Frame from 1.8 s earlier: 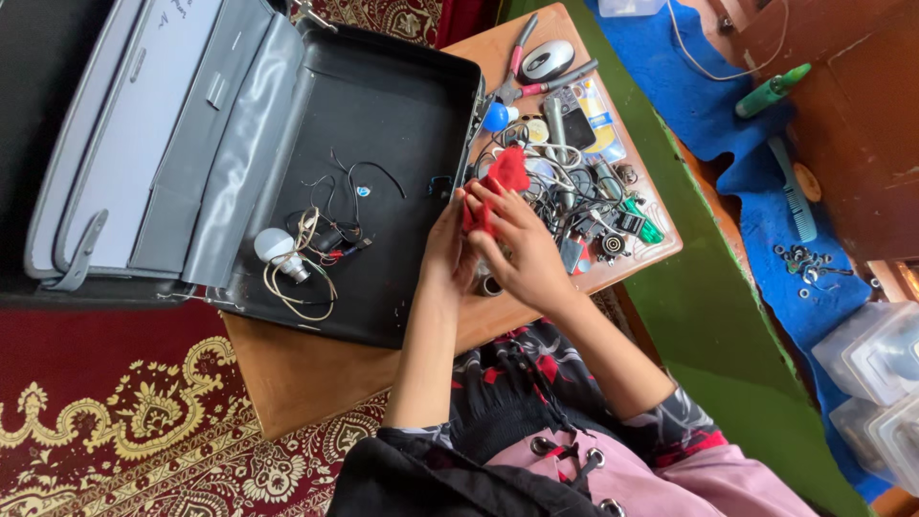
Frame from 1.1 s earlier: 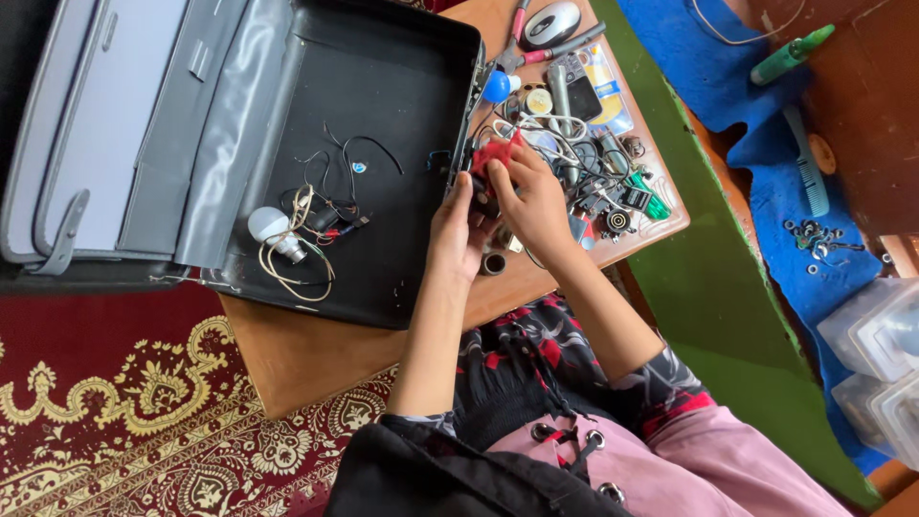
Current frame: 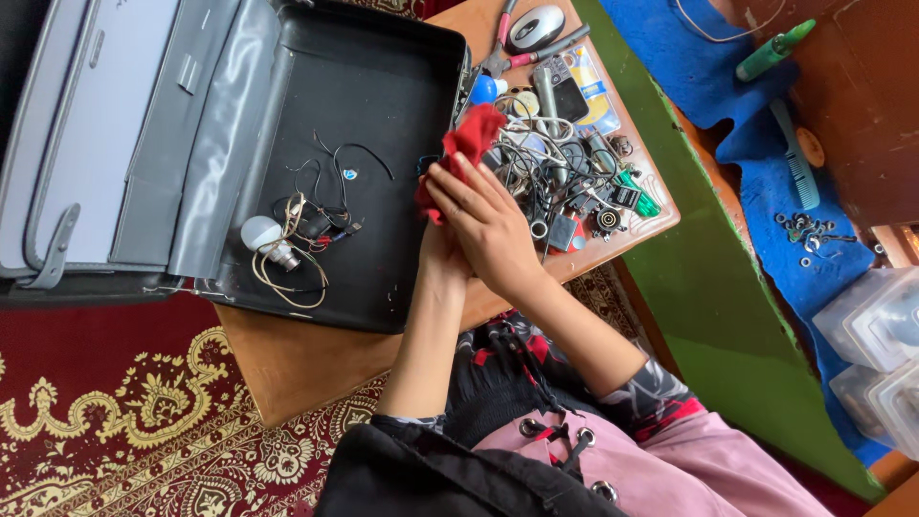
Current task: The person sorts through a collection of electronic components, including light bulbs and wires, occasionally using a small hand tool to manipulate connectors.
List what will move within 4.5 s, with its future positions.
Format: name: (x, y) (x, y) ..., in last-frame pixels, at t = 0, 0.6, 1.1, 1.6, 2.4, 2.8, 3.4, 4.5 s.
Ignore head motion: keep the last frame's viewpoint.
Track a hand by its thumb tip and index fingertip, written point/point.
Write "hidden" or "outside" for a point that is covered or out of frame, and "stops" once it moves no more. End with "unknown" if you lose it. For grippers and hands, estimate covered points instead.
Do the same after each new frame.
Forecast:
red cloth: (462, 149) (499, 145) (529, 161) (461, 214) (457, 165) (430, 155) (424, 191) (509, 180)
black power adapter with cord: hidden hidden (483, 164) (465, 170) (458, 203) (443, 196) (432, 165) (417, 176)
left hand: (429, 179)/(472, 164) (445, 172)/(490, 168) (439, 175)/(466, 162) (435, 161)/(477, 170) (434, 170)/(459, 162) (428, 174)/(453, 153) (407, 177)/(445, 168) (407, 175)/(426, 178)
right hand: (453, 216)/(431, 181) (482, 201)/(464, 172) (537, 157)/(522, 150) (483, 234)/(465, 211) (475, 183)/(462, 144) (442, 160)/(428, 134) (436, 201)/(419, 176) (511, 189)/(509, 165)

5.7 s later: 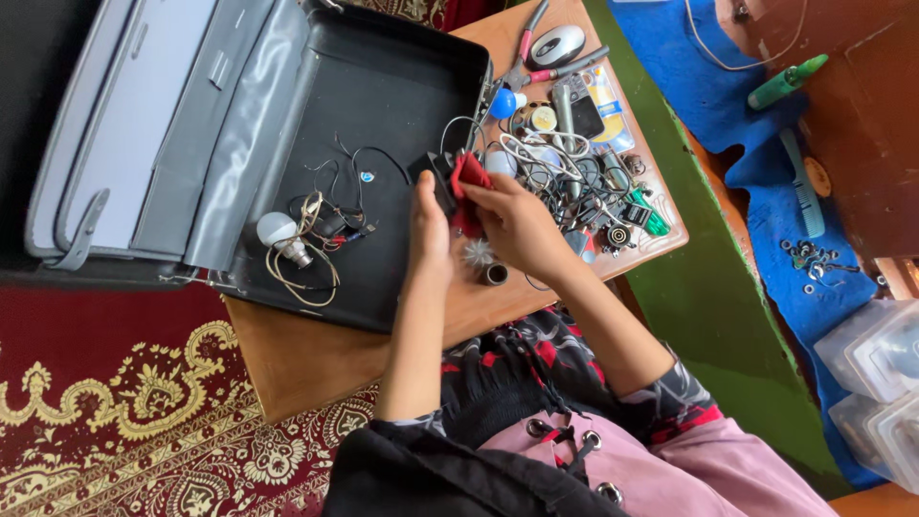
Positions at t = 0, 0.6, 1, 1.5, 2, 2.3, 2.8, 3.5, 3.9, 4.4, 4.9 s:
red cloth: (468, 184) (528, 212) (486, 255) stops
black power adapter with cord: (434, 184) (413, 175) (445, 177) (443, 93) (583, 153) (670, 163) (675, 184) (552, 103) (533, 126) (550, 163) (457, 64)
left hand: (423, 176)/(446, 174) (409, 177)/(397, 164) (453, 187)/(418, 162) (404, 83)/(458, 65) (575, 118)/(581, 134) (680, 155)/(671, 148) (688, 184)/(669, 166) (528, 103)/(545, 103) (552, 108)/(510, 135) (567, 173)/(545, 155) (437, 55)/(454, 80)
right hand: (482, 212)/(461, 184) (536, 216)/(534, 215) (537, 200)/(546, 170) (598, 91)/(571, 105) (718, 169)/(692, 147) (711, 124)/(707, 114) (678, 120)/(667, 111) (591, 204)/(599, 195) (620, 223)/(620, 202) (617, 140)/(612, 110) (546, 185)/(538, 184)

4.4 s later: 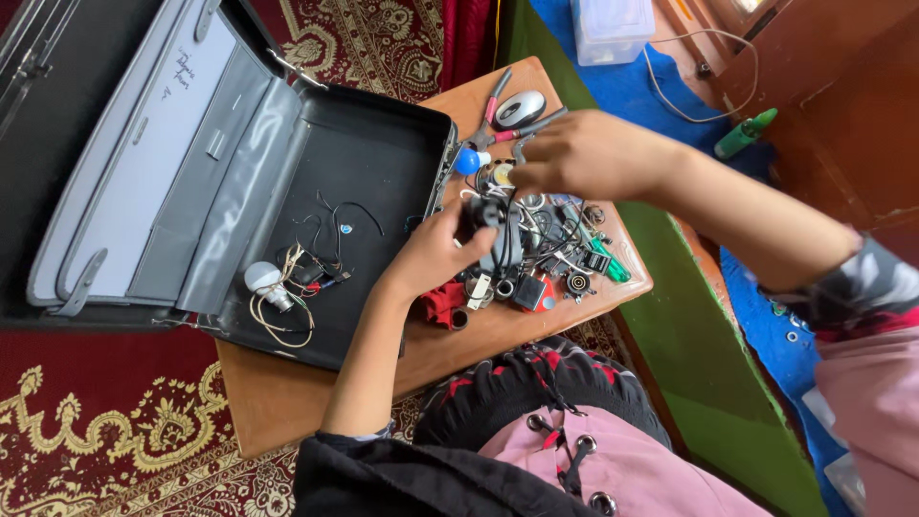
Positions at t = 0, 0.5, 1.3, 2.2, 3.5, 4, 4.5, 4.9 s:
black power adapter with cord: (482, 223) (386, 141) (492, 239) (489, 235) (420, 168) (449, 211) (504, 239) (465, 194)
left hand: (494, 233)/(482, 214) (363, 136)/(387, 153) (490, 260)/(482, 229) (491, 246)/(479, 232) (406, 159)/(413, 196) (454, 210)/(437, 228) (483, 228)/(497, 242) (457, 190)/(463, 209)
right hand: (526, 206)/(521, 180) (491, 239)/(487, 238) (511, 169)/(501, 155) (527, 214)/(516, 189) (496, 212)/(477, 189) (548, 177)/(540, 166) (514, 197)/(519, 210) (513, 274)/(515, 259)

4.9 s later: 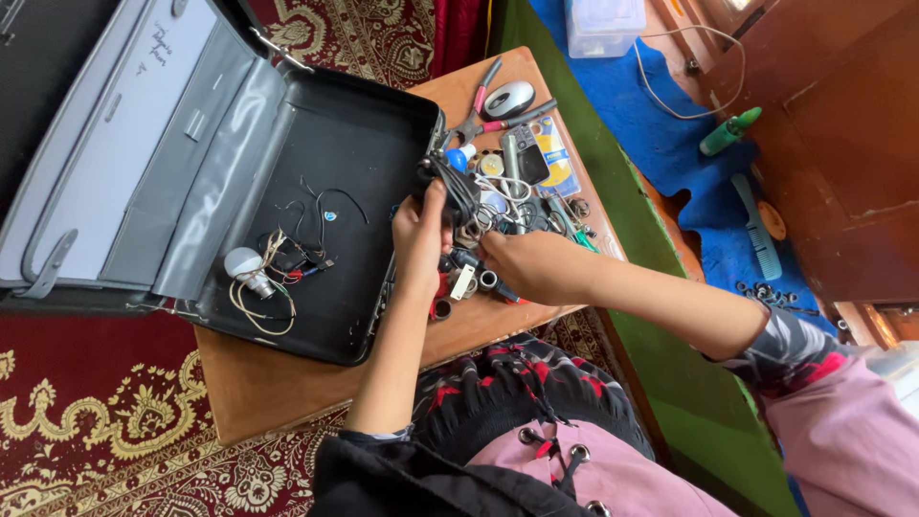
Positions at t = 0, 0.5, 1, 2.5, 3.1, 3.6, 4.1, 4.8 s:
black power adapter with cord: (448, 188) (450, 212) (444, 206) (454, 231) (417, 219) (420, 220) (494, 270) (512, 276)
left hand: (439, 183)/(445, 203) (463, 217)/(440, 230) (437, 204)/(443, 213) (429, 228)/(444, 224) (416, 216)/(417, 222) (410, 213)/(414, 242) (490, 274)/(491, 274) (494, 268)/(515, 267)
right hand: (494, 269)/(496, 254) (506, 214)/(488, 189) (485, 242)/(475, 197) (485, 234)/(466, 211) (507, 259)/(498, 250) (520, 256)/(521, 246) (506, 234)/(498, 226) (534, 235)/(521, 235)

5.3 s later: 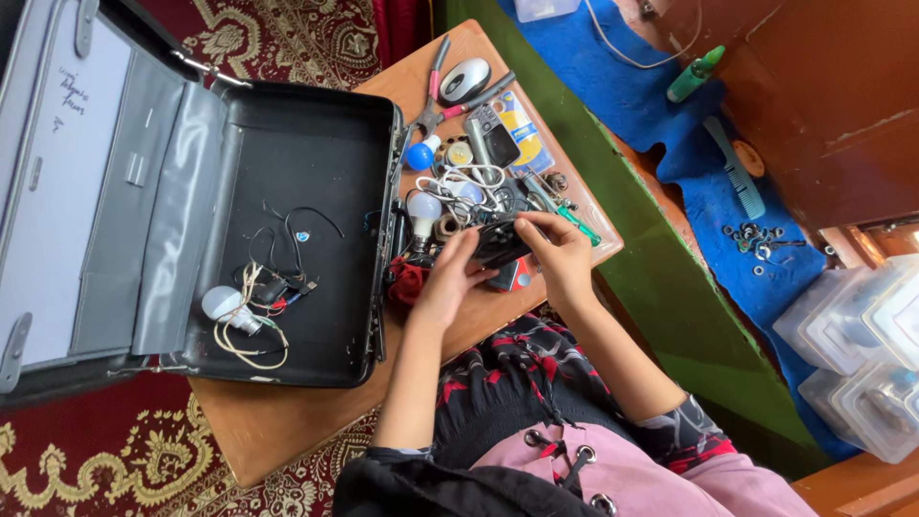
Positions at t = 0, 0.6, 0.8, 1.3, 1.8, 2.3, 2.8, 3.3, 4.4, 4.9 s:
red cloth: (406, 281) (406, 281) (406, 281) (406, 281) (406, 281) (406, 281) (406, 281) (414, 277) (519, 270) (493, 262)
black power adapter with cord: (500, 243) (484, 271) (478, 274) (470, 268) (435, 260) (279, 328) (224, 343) stops
left hand: (469, 234)/(483, 228) (461, 249)/(472, 251) (459, 249)/(473, 252) (439, 246)/(463, 245) (400, 243)/(425, 242) (249, 317)/(241, 318) (318, 302)/(284, 288) (400, 269)/(402, 254) (425, 267)/(410, 247) (435, 295)/(422, 264)
right hand: (521, 225)/(524, 218) (503, 273)/(506, 263) (499, 275)/(502, 263) (496, 280)/(491, 265) (467, 276)/(456, 256) (303, 341)/(295, 324) (350, 342)/(339, 327) (423, 295)/(415, 279) (525, 242)/(530, 239) (500, 240)/(498, 228)

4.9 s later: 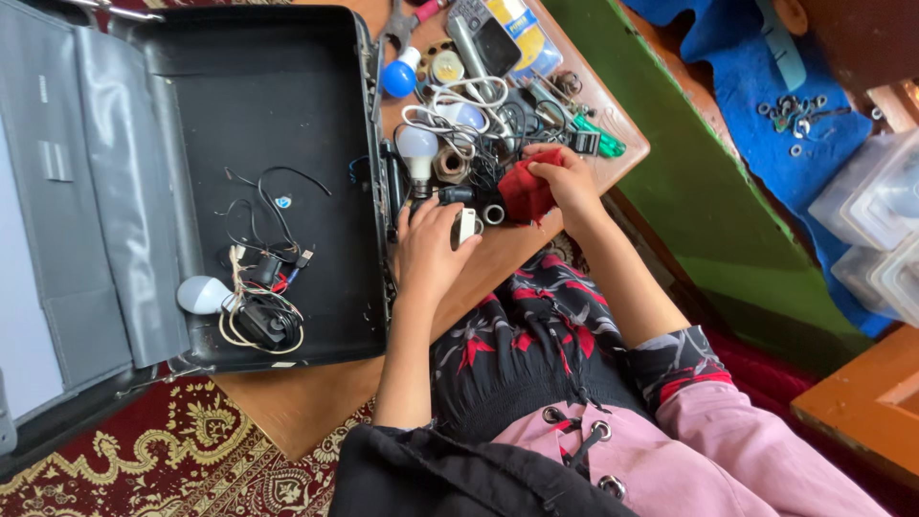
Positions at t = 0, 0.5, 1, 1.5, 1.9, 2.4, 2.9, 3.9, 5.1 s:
red cloth: (527, 188) (524, 192) (539, 191) (527, 181) (541, 157) (536, 102) (471, 187) (628, 105) (510, 159)
white cable: (457, 108) (457, 108) (461, 122) (436, 138) outside (392, 60) (422, 135) (299, 228) (259, 199)
left hand: (477, 238)/(457, 206) (448, 192)/(438, 161) (422, 158)/(423, 151) (383, 136)/(381, 132) outside (344, 60)/(348, 42) (435, 181)/(433, 170) (192, 263)/(221, 287) (173, 240)/(223, 197)
right hand: (536, 164)/(531, 150) (527, 170)/(523, 159) (536, 167)/(530, 165) (525, 159)/(524, 154) (543, 123)/(532, 123) (551, 95)/(536, 79) (479, 182)/(464, 173) (636, 80)/(632, 63) (492, 175)/(500, 151)

